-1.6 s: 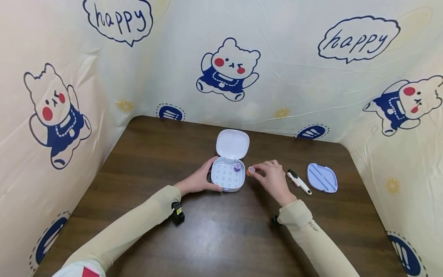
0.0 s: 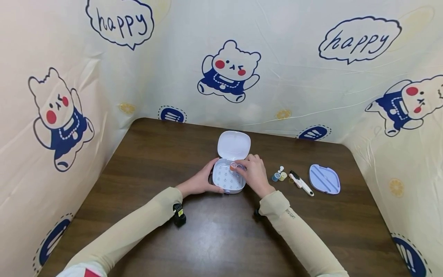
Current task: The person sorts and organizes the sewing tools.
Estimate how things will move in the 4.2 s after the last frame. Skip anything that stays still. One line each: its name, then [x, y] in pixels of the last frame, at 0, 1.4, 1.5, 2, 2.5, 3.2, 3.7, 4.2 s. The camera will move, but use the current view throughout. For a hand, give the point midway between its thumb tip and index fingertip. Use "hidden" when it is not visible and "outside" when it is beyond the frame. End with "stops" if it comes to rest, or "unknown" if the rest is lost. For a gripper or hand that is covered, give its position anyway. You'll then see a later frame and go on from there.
right hand: [228, 167] [227, 168] [227, 168] [229, 167] [238, 169] [253, 172] [264, 175] [276, 176]

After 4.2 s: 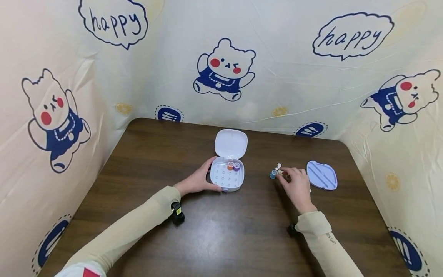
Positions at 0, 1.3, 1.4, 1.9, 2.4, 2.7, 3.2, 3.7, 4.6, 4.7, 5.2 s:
yellow thread spool: [279, 173] [280, 173] [280, 173] [282, 173] [281, 171] [277, 169] [266, 168] [255, 166] [238, 163] [236, 163] [230, 162]
right hand: [273, 174] [276, 173] [276, 173] [278, 173] [277, 170] [272, 169] [261, 167] [250, 166] [233, 163] [231, 163] [225, 162]

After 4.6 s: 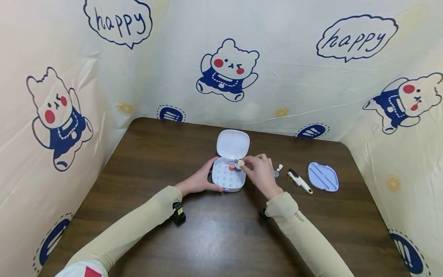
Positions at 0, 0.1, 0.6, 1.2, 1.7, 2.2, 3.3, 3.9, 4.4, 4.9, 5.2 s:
yellow thread spool: [240, 164] [239, 164] [232, 162] [227, 162] stops
right hand: [235, 164] [233, 164] [227, 162] [221, 163] [221, 162] [220, 164] [220, 166] [224, 166] [233, 165] [247, 167] [254, 169]

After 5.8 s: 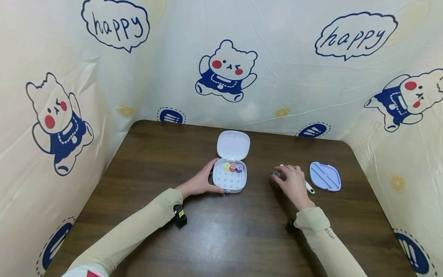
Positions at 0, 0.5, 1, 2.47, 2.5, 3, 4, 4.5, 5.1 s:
blue thread spool: [276, 175] [276, 176] [275, 176] [266, 172] [265, 171] [256, 168] [241, 166] [233, 165] [225, 163]
right hand: [267, 173] [271, 174] [271, 175] [260, 171] [260, 171] [250, 169] [235, 166] [227, 166] [219, 163]

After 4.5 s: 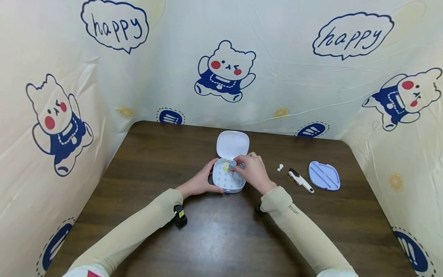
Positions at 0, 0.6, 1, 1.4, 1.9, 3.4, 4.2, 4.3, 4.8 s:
blue thread spool: [233, 165] [224, 163] [221, 163] stops
right hand: [226, 165] [219, 163] [215, 163] [215, 164] [215, 165] [217, 165] [236, 167] [240, 167] [257, 168]

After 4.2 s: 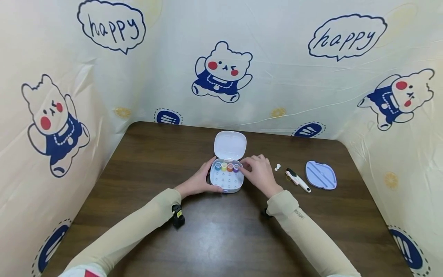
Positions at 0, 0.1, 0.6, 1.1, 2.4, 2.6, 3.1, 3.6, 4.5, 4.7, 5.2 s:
right hand: [234, 167] [237, 167] [254, 168] [271, 170] [316, 175] [318, 176] [319, 179] [319, 180] [318, 180] [318, 179] [313, 178]

